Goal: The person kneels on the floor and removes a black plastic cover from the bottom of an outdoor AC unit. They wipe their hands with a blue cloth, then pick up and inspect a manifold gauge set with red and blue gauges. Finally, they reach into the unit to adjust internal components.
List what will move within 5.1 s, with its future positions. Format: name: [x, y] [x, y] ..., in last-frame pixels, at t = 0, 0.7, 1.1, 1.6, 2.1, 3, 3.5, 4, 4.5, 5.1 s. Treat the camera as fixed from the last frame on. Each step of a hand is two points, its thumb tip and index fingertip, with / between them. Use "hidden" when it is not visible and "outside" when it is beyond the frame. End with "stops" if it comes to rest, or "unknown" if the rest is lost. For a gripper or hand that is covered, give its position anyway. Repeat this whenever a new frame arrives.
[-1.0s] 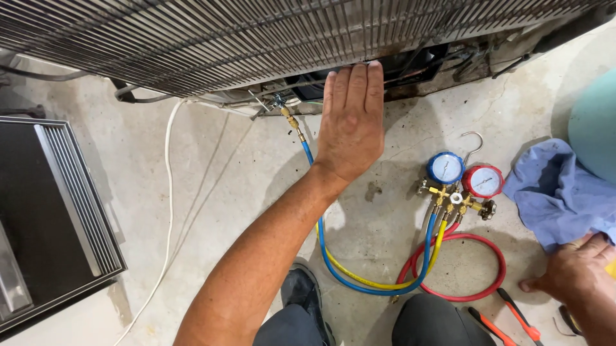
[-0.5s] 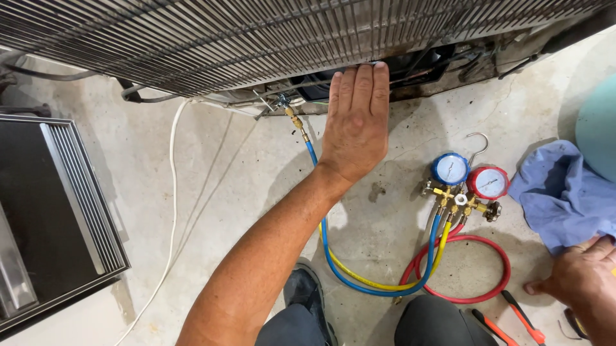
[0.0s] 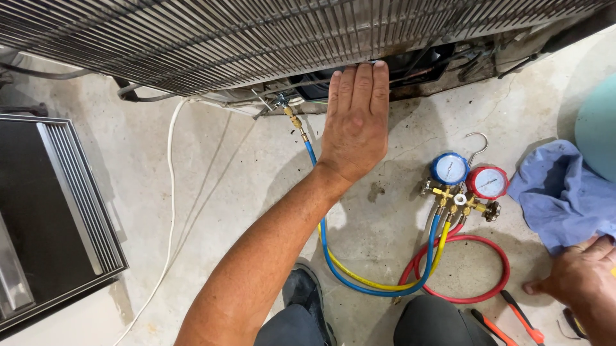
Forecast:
left hand: [374, 102]/[380, 66] [375, 103]/[380, 66] [378, 104]/[379, 66] [370, 105]/[379, 67] [371, 103]/[379, 66] [392, 107]/[399, 59] [428, 73]/[408, 52] [439, 42]/[392, 74] [430, 40]/[392, 74] [431, 39]/[396, 72]

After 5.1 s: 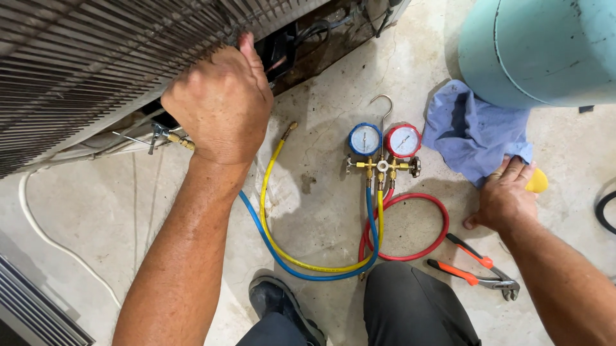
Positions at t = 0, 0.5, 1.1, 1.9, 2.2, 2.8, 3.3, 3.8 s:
left hand: [247, 33]/[231, 77] [247, 32]/[231, 78] [247, 33]/[230, 78] [248, 31]/[232, 76] [248, 34]/[234, 78] [239, 52]/[244, 85] [238, 58]/[249, 85] [257, 47]/[257, 60]
right hand: [463, 228]/[509, 156] [463, 229]/[509, 157] [463, 228]/[508, 157] [463, 230]/[510, 156] [463, 229]/[509, 156] [459, 229]/[507, 156] [460, 227]/[497, 159] [476, 88]/[471, 80]

